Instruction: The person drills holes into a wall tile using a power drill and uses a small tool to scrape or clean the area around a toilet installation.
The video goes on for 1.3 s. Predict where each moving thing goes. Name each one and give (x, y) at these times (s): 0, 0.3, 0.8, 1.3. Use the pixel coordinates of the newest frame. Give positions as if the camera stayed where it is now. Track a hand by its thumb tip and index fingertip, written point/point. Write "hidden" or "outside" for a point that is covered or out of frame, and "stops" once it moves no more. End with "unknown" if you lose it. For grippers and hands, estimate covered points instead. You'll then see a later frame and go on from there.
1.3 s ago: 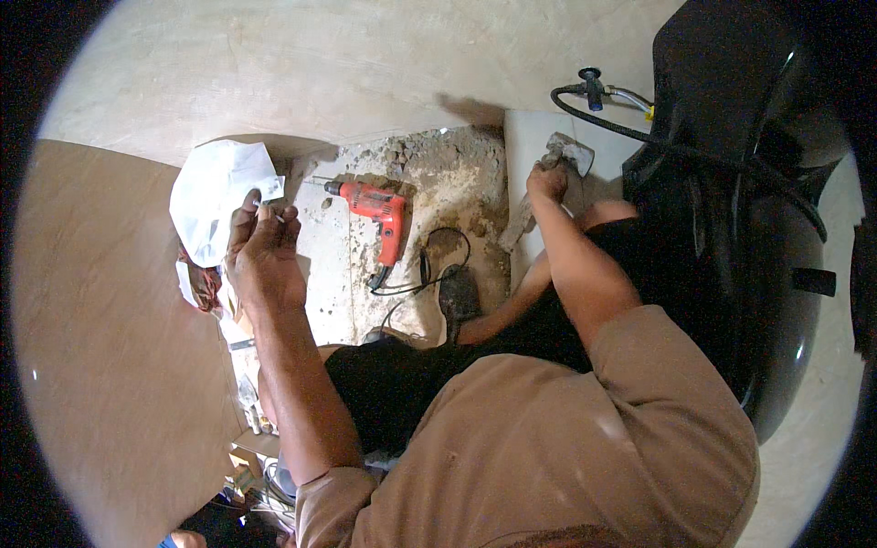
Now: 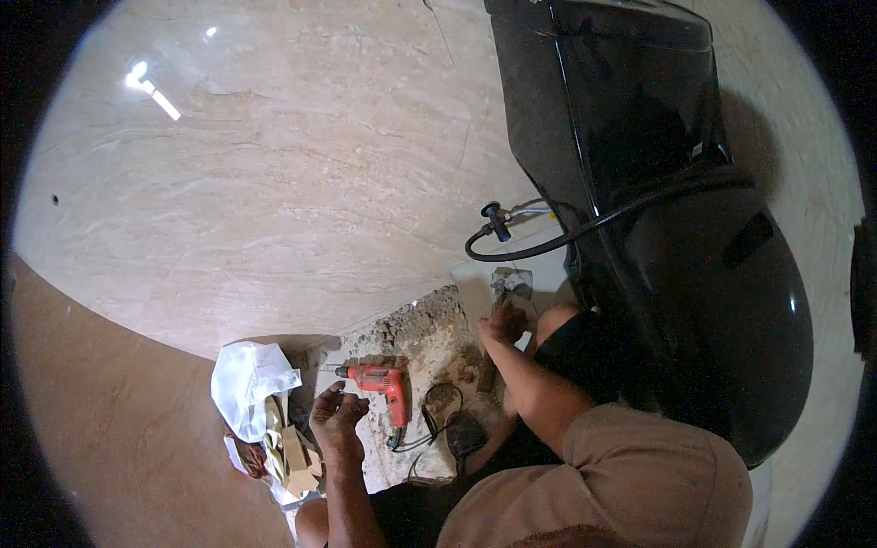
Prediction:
left hand: (353, 396)/(342, 386) (379, 408)/(377, 406) (348, 393)/(341, 389) (313, 411)/(311, 414)

